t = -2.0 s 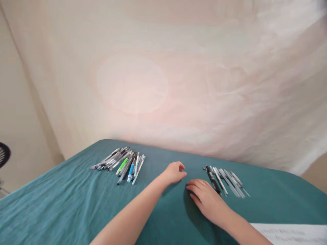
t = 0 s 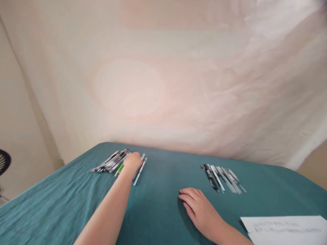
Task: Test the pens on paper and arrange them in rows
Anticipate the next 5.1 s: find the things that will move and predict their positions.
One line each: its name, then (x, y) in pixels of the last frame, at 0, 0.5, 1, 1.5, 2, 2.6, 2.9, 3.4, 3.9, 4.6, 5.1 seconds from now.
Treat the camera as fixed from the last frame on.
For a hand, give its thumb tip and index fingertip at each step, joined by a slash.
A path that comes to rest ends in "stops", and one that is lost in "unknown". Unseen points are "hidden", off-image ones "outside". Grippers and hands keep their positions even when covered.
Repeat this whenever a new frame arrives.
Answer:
light blue pen: hidden (154, 162) (198, 197) (189, 202) (191, 198) (191, 192) (190, 193) (190, 193) (192, 192) (197, 185) (198, 187)
small clear pen cap: hidden (159, 144) (207, 172) (204, 180) (207, 176) (199, 164) stops
left hand: (141, 162)/(138, 160) (159, 152)/(157, 157) (207, 184)/(208, 187) (206, 179)/(203, 189) (204, 178)/(204, 189) (198, 176)/(202, 176) (197, 176)/(202, 176) (198, 177)/(202, 177) (195, 175)/(199, 175) (190, 168)/(194, 166) (190, 168)/(192, 168)
right hand: (188, 204)/(179, 199) (189, 203)/(180, 199) (210, 178)/(200, 175) (207, 178)/(199, 177) (210, 175)/(202, 174) (200, 162)/(199, 161) (198, 162)/(198, 163) (199, 161)/(198, 162) (200, 159)/(199, 160) (197, 180)/(195, 192) (196, 183)/(196, 190)

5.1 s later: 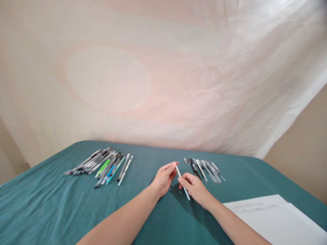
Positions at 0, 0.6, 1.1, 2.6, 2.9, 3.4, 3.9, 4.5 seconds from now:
light blue pen: (182, 182) (182, 181) (183, 181) (183, 181) (184, 182) (182, 188) (184, 164) (191, 168)
thin ink refill: hidden hidden hidden hidden (176, 165) (158, 158) (168, 174) (176, 175)
left hand: (175, 164)/(177, 163) (174, 164)/(176, 163) (174, 163)/(175, 163) (171, 161)/(172, 161) (175, 164)/(176, 166) (151, 150)/(151, 153) (166, 157)/(166, 162) (176, 159)/(174, 161)
right hand: (181, 178)/(181, 185) (181, 177)/(178, 182) (182, 176)/(178, 182) (181, 178)/(183, 185) (181, 178)/(184, 186) (179, 186)/(181, 192) (184, 168)/(186, 166) (186, 182)/(186, 185)

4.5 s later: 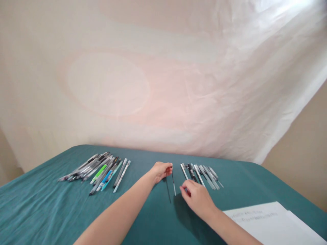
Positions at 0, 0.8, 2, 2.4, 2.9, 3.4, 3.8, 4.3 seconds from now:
thin ink refill: (174, 182) (185, 178) stops
left hand: (174, 164)/(172, 167) (180, 166)/(181, 169) (188, 170)/(190, 169) (184, 170)/(188, 168) (179, 169)/(182, 167) (179, 171)/(182, 167) (154, 171)/(155, 167) (125, 165)/(124, 165)
right hand: (183, 189)/(183, 192) (180, 208)/(181, 213) (192, 168)/(193, 169) (189, 166)/(189, 169) (188, 169)/(188, 171) (183, 190)/(183, 195) (169, 215)/(174, 223) (169, 215)/(175, 223)

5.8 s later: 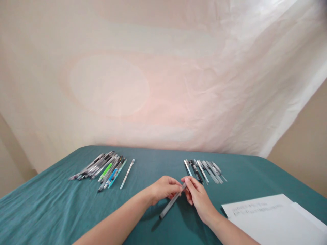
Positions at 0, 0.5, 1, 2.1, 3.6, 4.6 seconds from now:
translucent grey pen cap: (184, 184) (187, 181) hidden (185, 181) (190, 165) (181, 161)
left hand: (184, 190)/(184, 193) (188, 178)/(188, 189) (187, 178)/(185, 187) (188, 179)/(187, 189) (180, 177)/(182, 182) (178, 175)/(180, 178)
right hand: (187, 179)/(182, 180) (191, 176)/(185, 179) (189, 178)/(184, 180) (189, 177)/(183, 179) (193, 162)/(190, 161) (182, 162)/(180, 159)

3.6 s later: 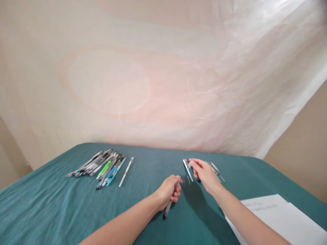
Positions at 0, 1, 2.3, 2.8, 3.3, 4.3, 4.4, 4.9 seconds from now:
translucent grey pen: (172, 199) (171, 193) (173, 173) (171, 168) stops
translucent grey pen cap: (190, 164) (180, 160) (182, 162) stops
left hand: (179, 176)/(181, 181) (177, 174)/(179, 177) (169, 166)/(172, 164) (169, 166)/(169, 164) (169, 166)/(170, 166) (171, 168)/(170, 167) (172, 169)/(171, 167) (172, 169)/(173, 167)
right hand: (192, 161)/(189, 161) (181, 161)/(179, 158) (178, 179)/(176, 186) (185, 172)/(181, 182) (184, 173)/(182, 183) (186, 172)/(184, 182) stops

